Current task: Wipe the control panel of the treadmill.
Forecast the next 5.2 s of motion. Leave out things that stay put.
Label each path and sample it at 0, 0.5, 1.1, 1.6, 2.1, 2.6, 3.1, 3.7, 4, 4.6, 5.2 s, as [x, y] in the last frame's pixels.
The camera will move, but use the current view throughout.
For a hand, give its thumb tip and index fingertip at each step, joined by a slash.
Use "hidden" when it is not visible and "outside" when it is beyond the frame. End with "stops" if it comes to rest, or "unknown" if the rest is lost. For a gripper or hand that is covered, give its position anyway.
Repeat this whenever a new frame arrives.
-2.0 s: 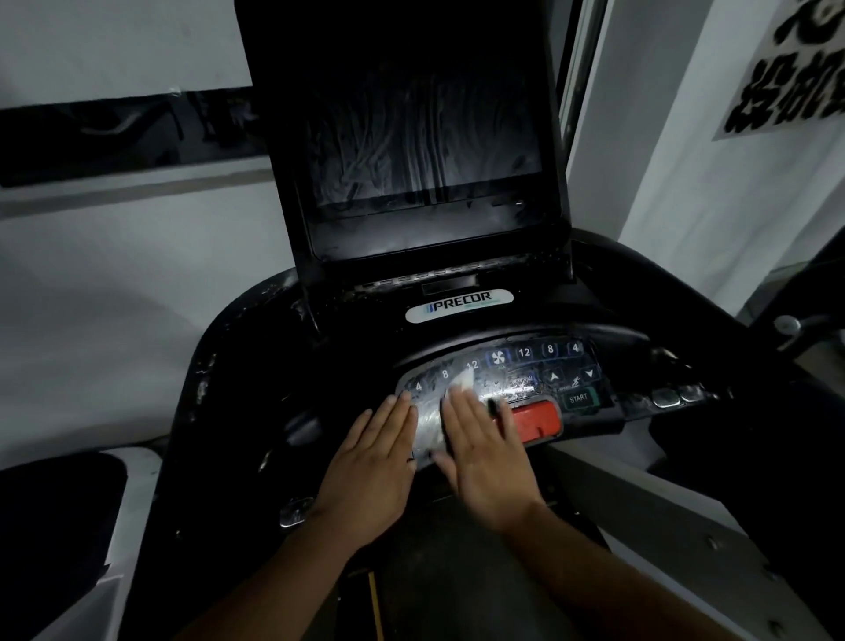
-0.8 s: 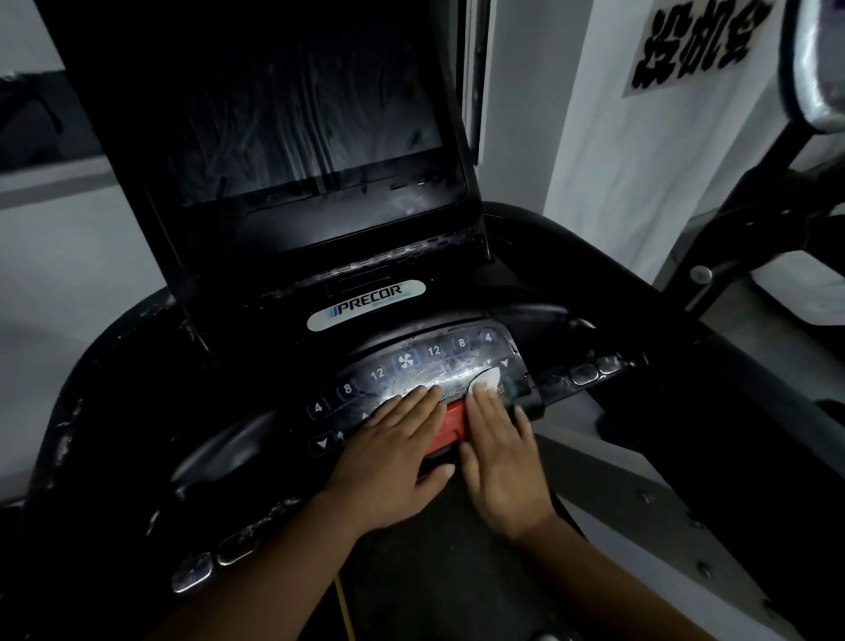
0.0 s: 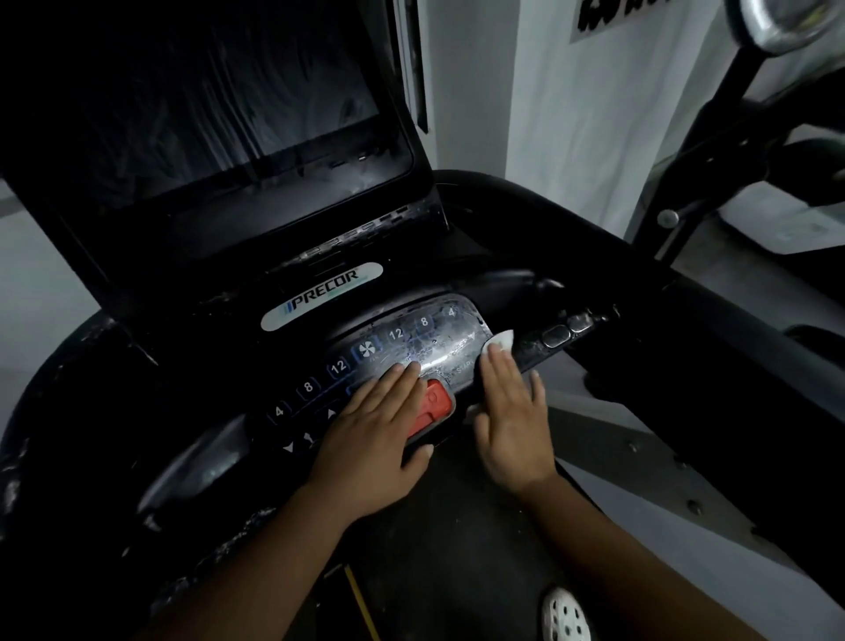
white wet wipe: [498, 346] [524, 336] [593, 300] [571, 336] [545, 325] [602, 305] [575, 295] [555, 326] [549, 335] [552, 332] [565, 329]
left hand: [431, 444]/[417, 377] [507, 417]/[495, 358] [553, 399]/[535, 343] [562, 387]/[541, 340] [534, 392]/[516, 346] [523, 403]/[513, 345] [529, 395]/[515, 345] [515, 400]/[515, 341] [513, 403]/[512, 346] [526, 406]/[521, 351] [530, 401]/[521, 345]
right hand: [483, 413]/[486, 353] [518, 400]/[512, 347] [584, 353]/[579, 308] [576, 348]/[565, 313] [551, 373]/[540, 337] [583, 357]/[588, 310] [599, 287]/[596, 264] [560, 353]/[557, 325] [545, 387]/[525, 338] [549, 389]/[535, 331] [559, 386]/[550, 328]

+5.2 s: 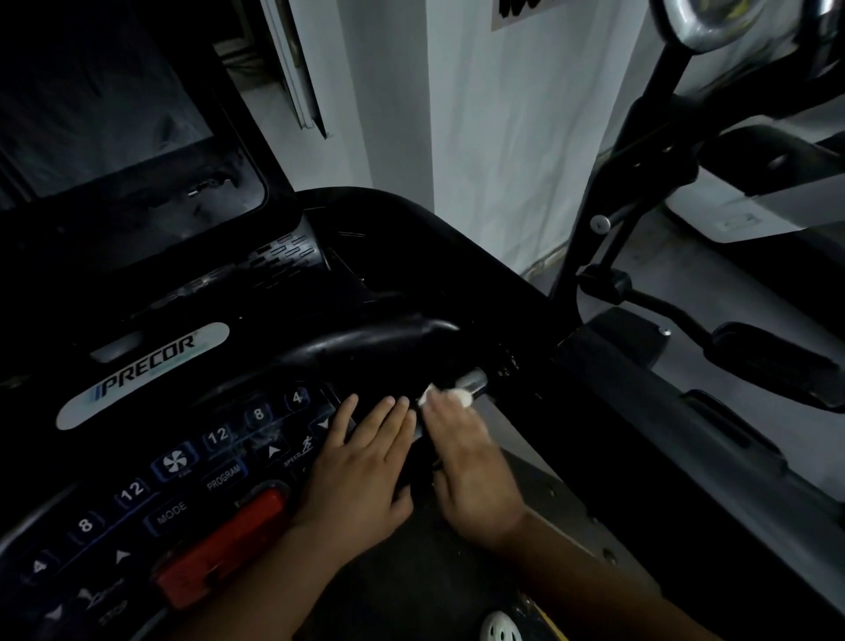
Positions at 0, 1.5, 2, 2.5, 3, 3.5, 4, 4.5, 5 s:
white wet wipe: [449, 397] [477, 364] [424, 395] [470, 371] [409, 420] [405, 406] [365, 428] [358, 428] outside
left hand: [404, 490]/[400, 416] [417, 491]/[409, 413] [378, 520]/[375, 434] [386, 506]/[378, 435] [373, 515]/[369, 437] [357, 538]/[355, 466] [331, 574]/[334, 490] outside/[261, 537] outside
right hand: [441, 466]/[430, 398] [476, 409]/[478, 354] [442, 457]/[418, 396] [468, 437]/[462, 368] [415, 478]/[385, 436] [420, 448]/[395, 414] [375, 419]/[357, 400] [368, 430]/[343, 413] outside

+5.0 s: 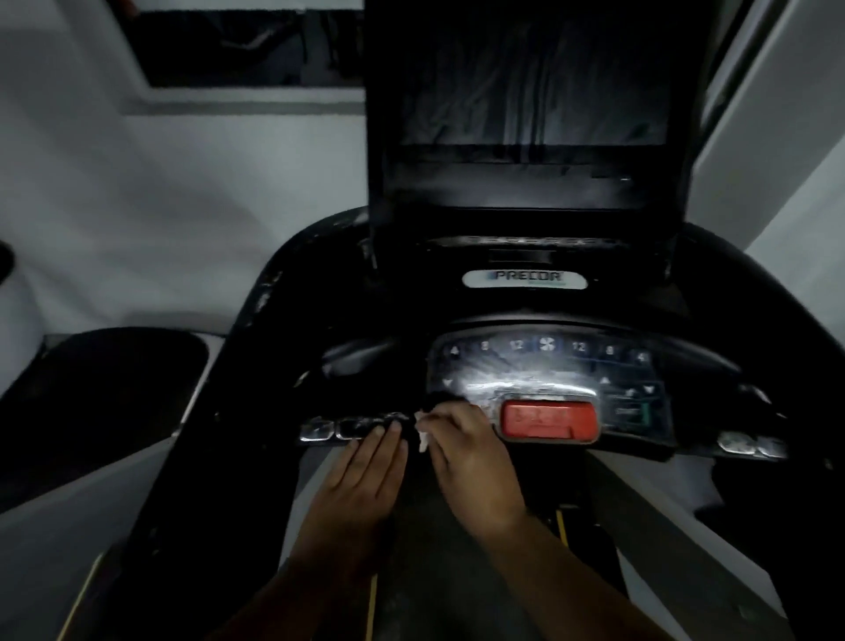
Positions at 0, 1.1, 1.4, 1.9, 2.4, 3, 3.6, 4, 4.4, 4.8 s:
white wet wipe: [422, 431] hidden hidden hidden hidden [379, 407] [335, 425] [318, 425] hidden hidden
left hand: [387, 507]/[391, 446] [335, 527]/[332, 450] [338, 523]/[331, 447] [347, 524]/[330, 444] [346, 522]/[332, 442] [354, 525]/[333, 443] [324, 505]/[306, 448] [324, 514]/[310, 453] [257, 506]/[263, 444] [249, 499]/[250, 424]
right hand: [433, 449]/[417, 427] [385, 464]/[371, 407] [411, 514]/[402, 436] [389, 466]/[376, 410] [376, 483]/[382, 421] [391, 462]/[382, 400] [376, 497]/[344, 435] [350, 473]/[335, 427] [337, 483]/[321, 424] [312, 503]/[303, 432]

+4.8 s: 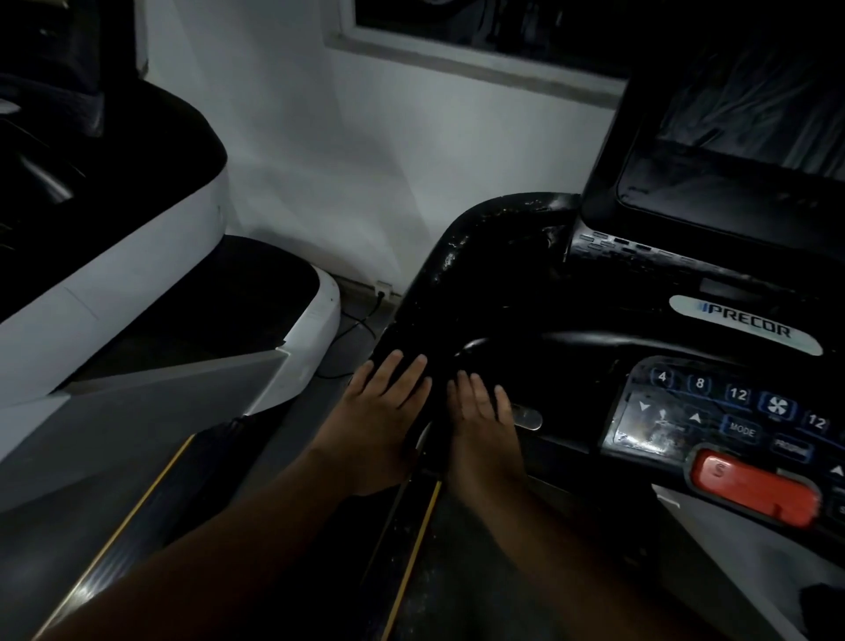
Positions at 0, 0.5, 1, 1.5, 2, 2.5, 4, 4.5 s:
white wet wipe: hidden hidden hidden hidden hidden [477, 414] hidden [480, 434]
left hand: [420, 448]/[427, 376] [423, 458]/[434, 389] [443, 467]/[444, 411] [449, 461]/[451, 400] [447, 460]/[444, 400] [444, 461]/[440, 408] [452, 453]/[445, 401] [446, 450]/[448, 398]
right hand: [452, 469]/[459, 399] [487, 490]/[475, 411] [511, 469]/[509, 401] [467, 473]/[477, 392] [481, 459]/[476, 406] [492, 430]/[475, 409] [446, 436]/[462, 392] [477, 455]/[492, 411]

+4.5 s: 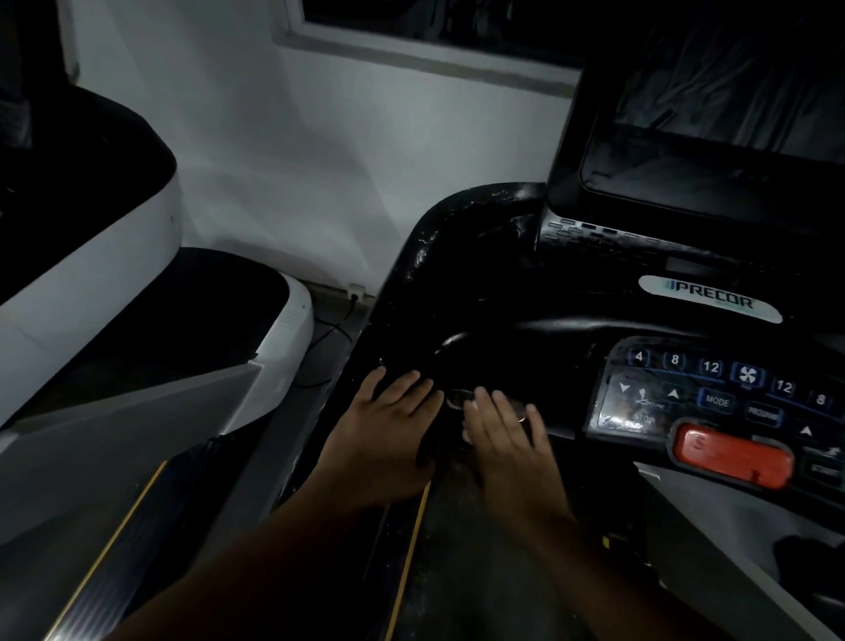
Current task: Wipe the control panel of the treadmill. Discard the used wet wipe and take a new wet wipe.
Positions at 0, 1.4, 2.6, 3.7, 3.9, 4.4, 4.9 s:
white wet wipe: [466, 431] [491, 410] [504, 406] [346, 435] [207, 630] hidden hidden
left hand: [433, 451]/[430, 397] [429, 452]/[428, 399] [431, 457]/[437, 394] [328, 490]/[256, 423] outside unknown
right hand: [464, 453]/[476, 406] [498, 436]/[505, 393] [528, 415]/[519, 393] [350, 446]/[354, 446] outside unknown

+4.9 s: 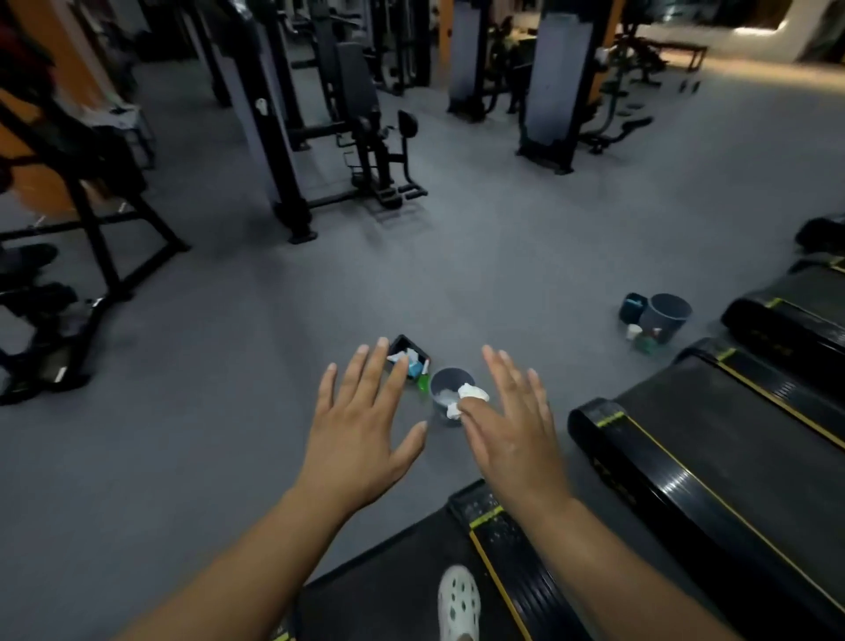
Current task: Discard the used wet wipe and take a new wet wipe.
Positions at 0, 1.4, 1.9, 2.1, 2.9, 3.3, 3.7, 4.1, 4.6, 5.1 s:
white wet wipe: [467, 399] [399, 302] [436, 327] hidden hidden hidden hidden hidden hidden hidden
white wet wipe: [397, 358] [397, 358] [397, 358] [397, 358] [397, 358] [398, 357] [394, 353] [404, 312] [422, 297] [404, 426]
left hand: [419, 422]/[398, 357] [375, 298]/[383, 279] [411, 311]/[422, 298] [410, 306]/[421, 296] [380, 315]/[389, 308] [381, 349]/[389, 343] [380, 345]/[388, 340] [385, 299]/[397, 292] [403, 277]/[424, 273] [386, 392]/[414, 400]
right hand: [469, 421]/[465, 415] [395, 309]/[396, 306] [434, 330]/[438, 326] [429, 326]/[432, 323] [388, 321]/[392, 315] [387, 366]/[390, 363] [387, 360]/[392, 355] [394, 319]/[402, 311] [399, 303]/[416, 295] [371, 428]/[390, 426]

